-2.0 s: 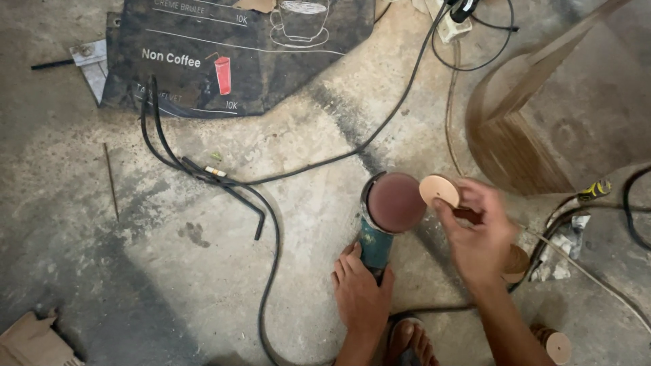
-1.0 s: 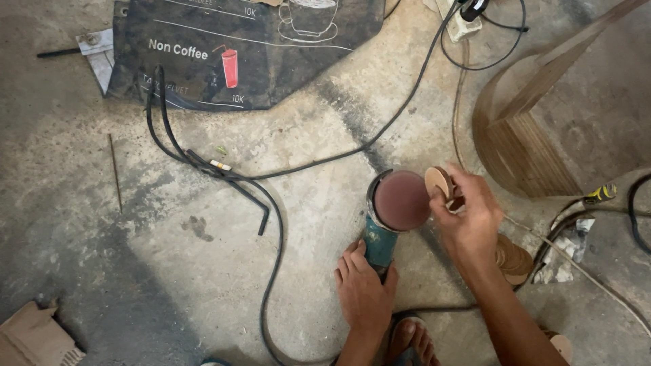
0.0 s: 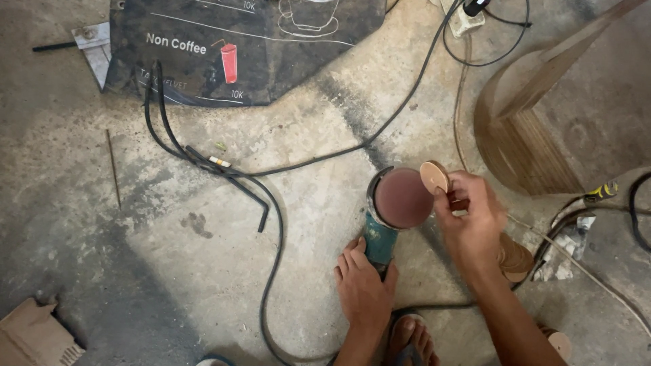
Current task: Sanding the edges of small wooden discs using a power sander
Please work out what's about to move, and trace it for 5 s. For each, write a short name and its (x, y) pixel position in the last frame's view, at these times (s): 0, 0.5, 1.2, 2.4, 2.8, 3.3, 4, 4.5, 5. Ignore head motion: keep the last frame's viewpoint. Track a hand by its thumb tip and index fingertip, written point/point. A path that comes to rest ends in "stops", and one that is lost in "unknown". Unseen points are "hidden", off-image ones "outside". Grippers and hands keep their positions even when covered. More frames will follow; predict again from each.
small round wooden disc: (434, 178) (435, 194) (432, 183) (437, 180) (433, 191) (437, 179) (439, 180) (434, 182) (441, 188)
right hand: (439, 192)/(451, 176) (440, 201)/(438, 179) (437, 199)/(445, 177) (442, 189)/(453, 179) (440, 200)/(437, 176) (440, 192)/(456, 171) (449, 185)/(463, 171) (436, 193)/(448, 171) (445, 191)/(451, 168)

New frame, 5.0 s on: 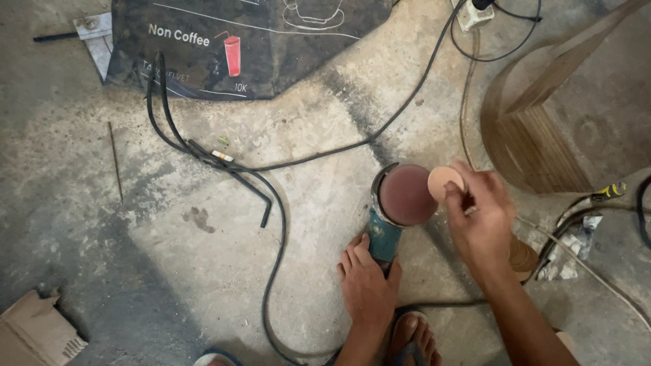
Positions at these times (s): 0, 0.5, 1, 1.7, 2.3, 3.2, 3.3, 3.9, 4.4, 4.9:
small round wooden disc: (446, 184) (437, 183) (475, 214) (598, 359) (566, 356) (579, 347) stops
small round wooden disc: hidden hidden (487, 252) (487, 252) (487, 252) (487, 252) (487, 252) (444, 248) (449, 250) (427, 190)
left hand: (396, 262)/(367, 241) (396, 262)/(368, 241) (397, 266)/(367, 242) (398, 268)/(365, 244) (398, 269)/(365, 244) (400, 271)/(368, 247) (400, 272)/(367, 246) (405, 267)/(372, 240) stops
right hand: (449, 187)/(455, 164) (443, 186)/(446, 170) (496, 216)/(488, 194) outside/(615, 359) (547, 364)/(559, 329) (529, 324)/(556, 287) (511, 299)/(519, 265) (443, 257)/(450, 247) (447, 258)/(458, 246) (422, 208)/(425, 194)

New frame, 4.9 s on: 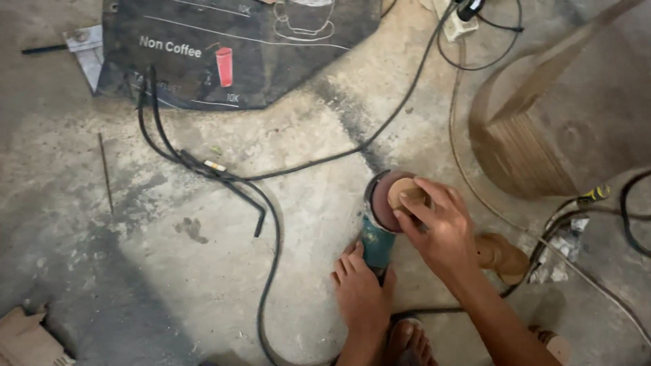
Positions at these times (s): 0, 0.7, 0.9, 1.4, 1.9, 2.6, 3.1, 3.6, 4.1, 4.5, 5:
small round wooden disc: (405, 195) (400, 198) (402, 197) (410, 201) (409, 203) (392, 185) (410, 208) (403, 173) (405, 196) (401, 169) (416, 195)
left hand: (392, 272)/(359, 247) (392, 268)/(361, 246) (390, 269)/(360, 246) (391, 269)/(361, 246) (391, 268)/(359, 244) (390, 265)/(360, 243) (390, 263)/(359, 242) (388, 263)/(357, 242) (385, 260)/(353, 237) stops
right hand: (400, 213)/(403, 199) (398, 216)/(399, 202) (399, 216)/(400, 201) (405, 219)/(406, 204) (405, 221)/(405, 204) (389, 205)/(393, 185) (409, 228)/(408, 214) (399, 192)/(406, 175) (406, 216)/(406, 199) (398, 187)/(400, 172) (419, 214)/(420, 203)

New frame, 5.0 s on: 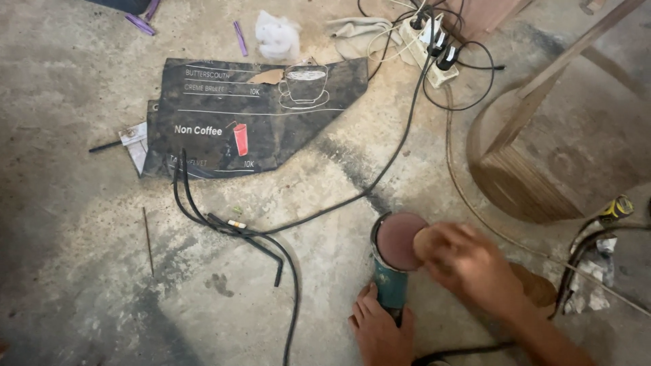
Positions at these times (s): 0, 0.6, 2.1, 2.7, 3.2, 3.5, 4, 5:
small round wooden disc: (429, 244) (490, 259) (446, 296) (414, 240) (414, 239) (408, 237) (412, 234) (484, 247)
right hand: (432, 263)/(430, 253) (488, 266)/(486, 235) (444, 312)/(449, 296) (414, 262)/(412, 245) (412, 260)/(413, 246) (407, 258)/(407, 244) (411, 256)/(410, 242) (488, 255)/(484, 234)

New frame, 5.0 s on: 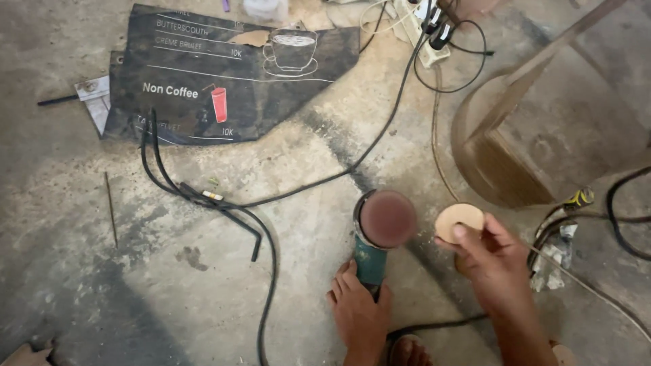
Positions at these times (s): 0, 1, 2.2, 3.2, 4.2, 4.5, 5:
small round wooden disc: (459, 224) (419, 274) (396, 217) (382, 209) (403, 209) (391, 199) (387, 222)
right hand: (462, 232)/(459, 212) (416, 289)/(423, 272) (399, 237)/(393, 215) (382, 229)/(387, 200) (405, 227)/(404, 213) (389, 218)/(390, 199) (389, 246)/(386, 218)

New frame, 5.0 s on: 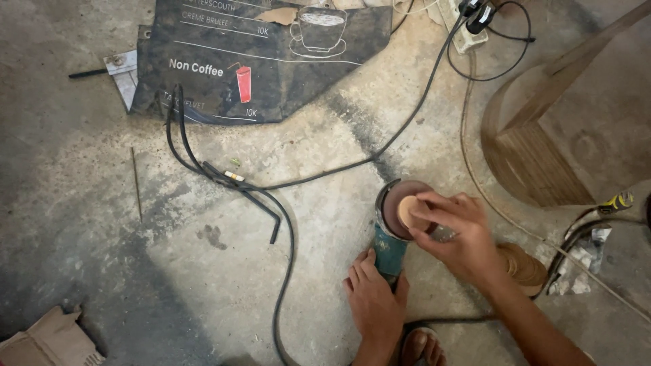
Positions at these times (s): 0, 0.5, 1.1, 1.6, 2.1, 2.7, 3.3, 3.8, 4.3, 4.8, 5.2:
small round wooden disc: (414, 212) (419, 211) (476, 229) (441, 193) (442, 188) (440, 196) (443, 189) (447, 195) (446, 190) (448, 196) (442, 195)
right hand: (415, 237)/(413, 209) (426, 230)/(422, 221) (481, 240)/(489, 216) (443, 205)/(455, 184) (443, 197)/(458, 182) (442, 204)/(446, 187) (446, 201)/(462, 181) (452, 202)/(457, 176) (448, 202)/(465, 183) (449, 205)/(460, 180) (444, 206)/(443, 186)

